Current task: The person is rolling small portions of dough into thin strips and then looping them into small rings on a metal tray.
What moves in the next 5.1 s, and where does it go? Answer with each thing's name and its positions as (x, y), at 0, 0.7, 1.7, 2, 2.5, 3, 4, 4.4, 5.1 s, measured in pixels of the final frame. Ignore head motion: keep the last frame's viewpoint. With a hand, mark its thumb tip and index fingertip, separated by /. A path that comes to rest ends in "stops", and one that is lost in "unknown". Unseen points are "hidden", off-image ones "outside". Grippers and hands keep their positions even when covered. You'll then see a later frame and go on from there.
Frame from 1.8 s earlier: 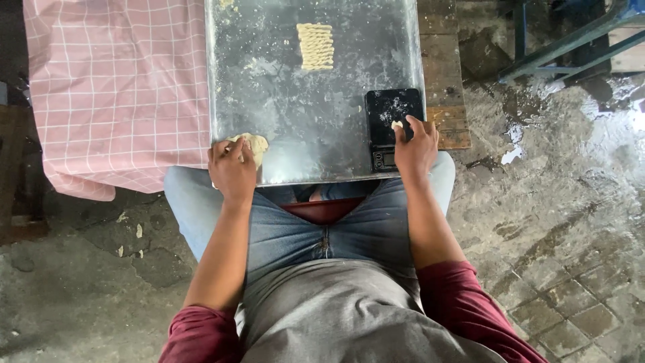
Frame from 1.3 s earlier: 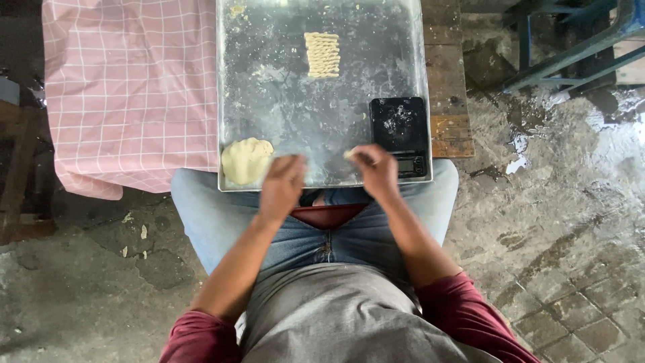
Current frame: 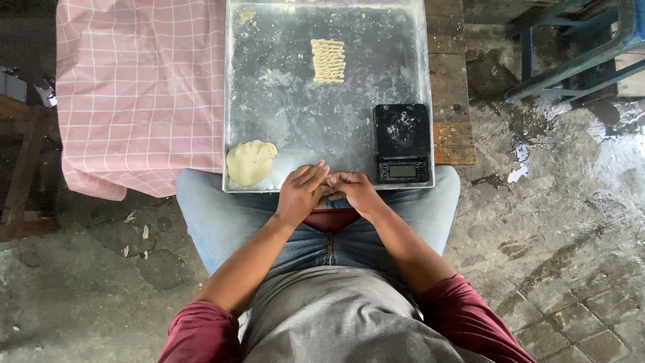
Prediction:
small dough portion: hidden hidden (328, 175) (327, 177) (325, 181) (334, 152) hidden hidden hidden
left hand: (326, 182)/(329, 167) (327, 182)/(331, 173) (323, 175)/(325, 168) (323, 178)/(324, 163) (323, 179)/(328, 175) (308, 167)/(304, 154) (275, 138)/(263, 123) stops
right hand: (329, 177)/(321, 185) (329, 179)/(321, 188) (330, 176)/(318, 173) (325, 179)/(320, 171) (326, 179)/(315, 179) (339, 158)/(335, 147) (294, 125)/(307, 92) (297, 136)/(312, 103) (290, 119)/(306, 89)

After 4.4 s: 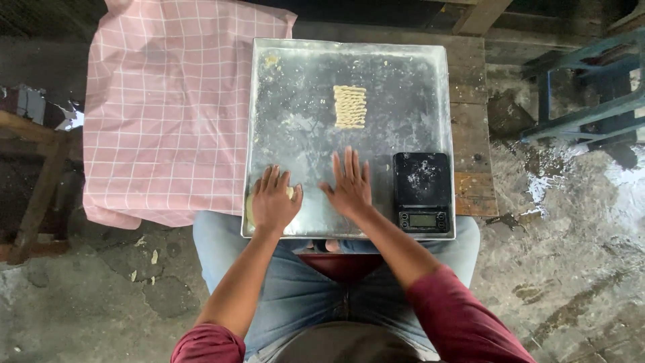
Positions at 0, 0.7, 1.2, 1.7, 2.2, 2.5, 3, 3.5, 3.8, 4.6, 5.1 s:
left hand: (298, 186)/(288, 173) (298, 187)/(288, 172) (299, 187)/(289, 173) (299, 188)/(288, 173) (299, 187)/(289, 171) (300, 187)/(289, 172) (300, 188)/(290, 173) (301, 187)/(290, 172) (307, 187)/(292, 166) (302, 186)/(285, 160) (300, 186)/(284, 160)
right hand: (318, 184)/(334, 152) (312, 168)/(329, 138) (312, 183)/(326, 148) (311, 192)/(324, 155) (334, 144)/(345, 116) (327, 212)/(337, 181) (313, 182)/(327, 148) (306, 172)/(321, 137) (324, 210)/(337, 175) (307, 159)/(315, 126) (306, 166)/(317, 133)

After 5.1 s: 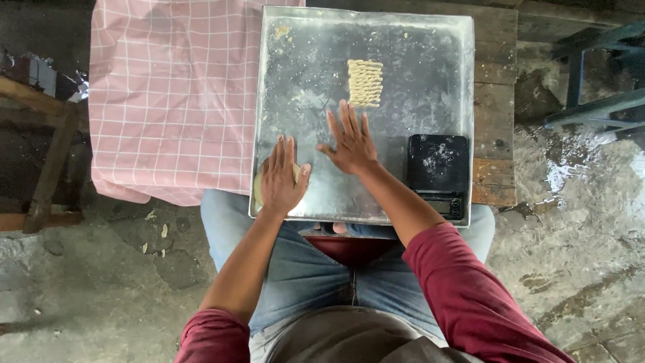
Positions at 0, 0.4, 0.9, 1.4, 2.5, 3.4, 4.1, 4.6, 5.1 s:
small dough portion: hidden hidden hidden (353, 156) hidden (361, 172) hidden hidden hidden
left hand: (308, 167)/(292, 138) (292, 161)/(278, 135) (313, 171)/(295, 139) (317, 162)/(311, 140) (348, 188)/(351, 165) (358, 198)/(355, 174) (360, 188)/(357, 162) (355, 198)/(354, 173) (354, 199)/(356, 174)
right hand: (315, 146)/(327, 111) (317, 174)/(329, 135) (323, 186)/(332, 149) (358, 148)/(362, 119) (361, 185)/(359, 161) (363, 197)/(365, 174) (366, 181)/(370, 158) (356, 197)/(359, 173) (359, 194)/(365, 170)

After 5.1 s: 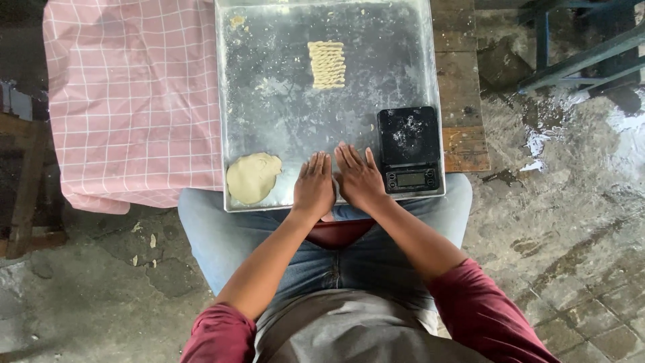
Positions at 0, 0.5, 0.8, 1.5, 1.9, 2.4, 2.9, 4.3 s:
small dough portion: hidden hidden hidden hidden hidden (346, 155) (345, 163) (342, 174)
left hand: (329, 181)/(328, 157) (332, 178)/(331, 154) (326, 180)/(324, 155) (330, 178)/(327, 158) (332, 180)/(332, 153) (337, 173)/(335, 148) (321, 170)/(321, 164) (334, 178)/(335, 171)
right hand: (333, 176)/(336, 152) (336, 168)/(342, 146) (329, 176)/(329, 152) (335, 177)/(338, 151) (337, 174)/(345, 149) (346, 170)/(358, 146) (370, 163)/(368, 158) (352, 189)/(342, 180)

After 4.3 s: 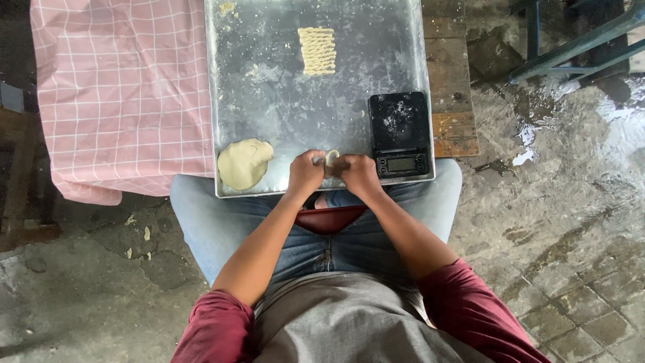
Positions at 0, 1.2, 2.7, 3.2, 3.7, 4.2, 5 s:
small dough portion: (332, 156) (326, 166) stops
left hand: (323, 161)/(325, 155) (313, 168)/(314, 172) (315, 166)/(314, 164) (314, 166)/(311, 162) (311, 171)/(310, 164) stops
right hand: (342, 172)/(332, 163) (338, 167)/(339, 163) (335, 162)/(333, 164) (336, 162)/(334, 160) (335, 160)/(335, 164) (337, 169)/(336, 171) (335, 157)/(335, 161)

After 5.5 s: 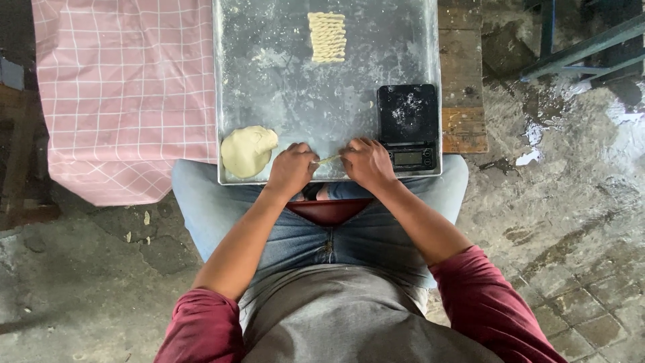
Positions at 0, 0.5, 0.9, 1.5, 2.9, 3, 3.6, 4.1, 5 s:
small dough portion: (329, 159) (329, 157) (334, 108) (333, 55) (328, 62) stops
small dough portion: hidden hidden hidden hidden hidden hidden (275, 139) (330, 162) (324, 161)
left hand: (316, 165)/(316, 162) (318, 161)/(316, 163) (320, 113)/(319, 115) (317, 61)/(318, 59) (280, 141)/(268, 131) (279, 140)/(268, 132) (275, 141)/(269, 133) (292, 137)/(271, 114) (315, 164)/(319, 158)
right hand: (344, 153)/(345, 158) (338, 148)/(342, 154) (346, 104)/(351, 112) (345, 58)/(347, 60) (302, 161)/(299, 155) (298, 150)/(295, 142) (274, 143)/(275, 139) (330, 160)/(331, 157) (325, 162)/(327, 155)

